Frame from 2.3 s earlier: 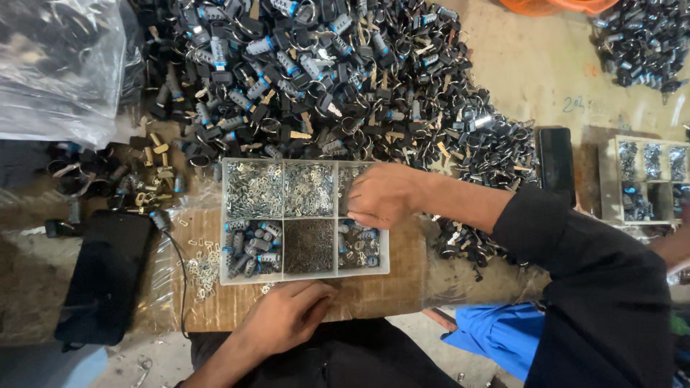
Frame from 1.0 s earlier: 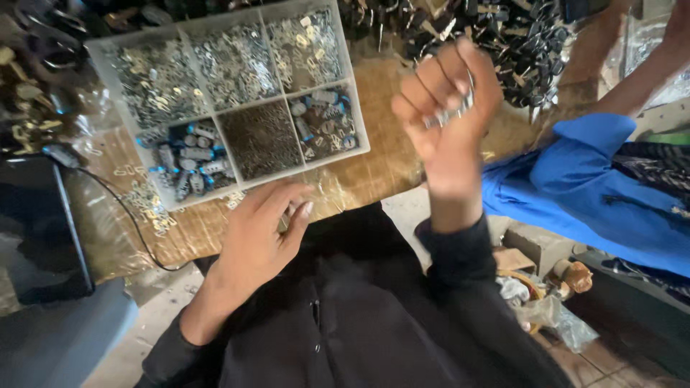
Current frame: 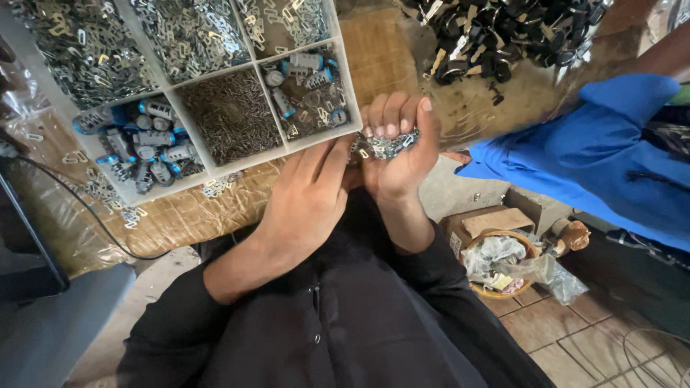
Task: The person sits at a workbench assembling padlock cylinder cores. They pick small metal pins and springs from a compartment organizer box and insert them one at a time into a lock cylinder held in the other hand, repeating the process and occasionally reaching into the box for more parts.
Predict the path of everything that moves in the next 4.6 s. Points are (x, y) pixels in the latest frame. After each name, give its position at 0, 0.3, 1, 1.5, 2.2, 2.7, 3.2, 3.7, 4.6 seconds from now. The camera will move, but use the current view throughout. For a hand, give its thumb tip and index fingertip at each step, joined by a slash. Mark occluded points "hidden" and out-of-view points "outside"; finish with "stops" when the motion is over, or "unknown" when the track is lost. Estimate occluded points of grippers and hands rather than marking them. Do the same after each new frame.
handful of silver lock wafers: (388, 143) (385, 154) (377, 147) (372, 149) (361, 144) stops
left hand: (339, 185)/(348, 136) (332, 186)/(344, 141) (329, 183)/(340, 142) (330, 182)/(341, 141) (330, 182)/(336, 145) (336, 181)/(334, 147) (334, 184)/(335, 149) (331, 190)/(335, 153) (301, 205)/(301, 175)
right hand: (429, 101)/(408, 130) (427, 120)/(404, 139) (442, 120)/(415, 127) (455, 122)/(414, 135) (469, 105)/(423, 120) (490, 72)/(446, 98) (477, 83)/(429, 103) (528, 86)/(469, 68) outside

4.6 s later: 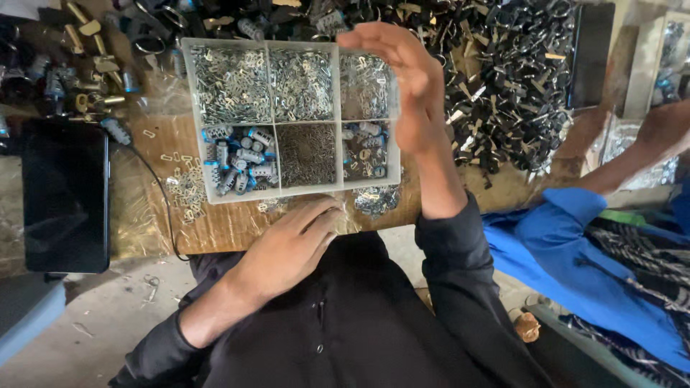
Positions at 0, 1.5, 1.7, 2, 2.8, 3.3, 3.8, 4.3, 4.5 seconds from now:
handful of silver lock wafers: hidden hidden hidden hidden hidden (334, 56) (387, 122) (367, 239) (352, 227)
left hand: (330, 238)/(337, 213) (302, 264)/(318, 236) (303, 258)/(317, 233) (307, 253)/(318, 229) (307, 251)/(316, 228) (309, 252)/(316, 228) (275, 240)/(271, 216) (297, 239)/(292, 206) (301, 248)/(295, 210)
right hand: (422, 87)/(365, 29) (267, 99)/(285, 70) (271, 99)/(289, 84) (269, 88)/(293, 94) (279, 7)/(295, 54) outside/(328, 15) (393, 52)/(402, 102) (391, 193)/(385, 223) (389, 193)/(374, 218)

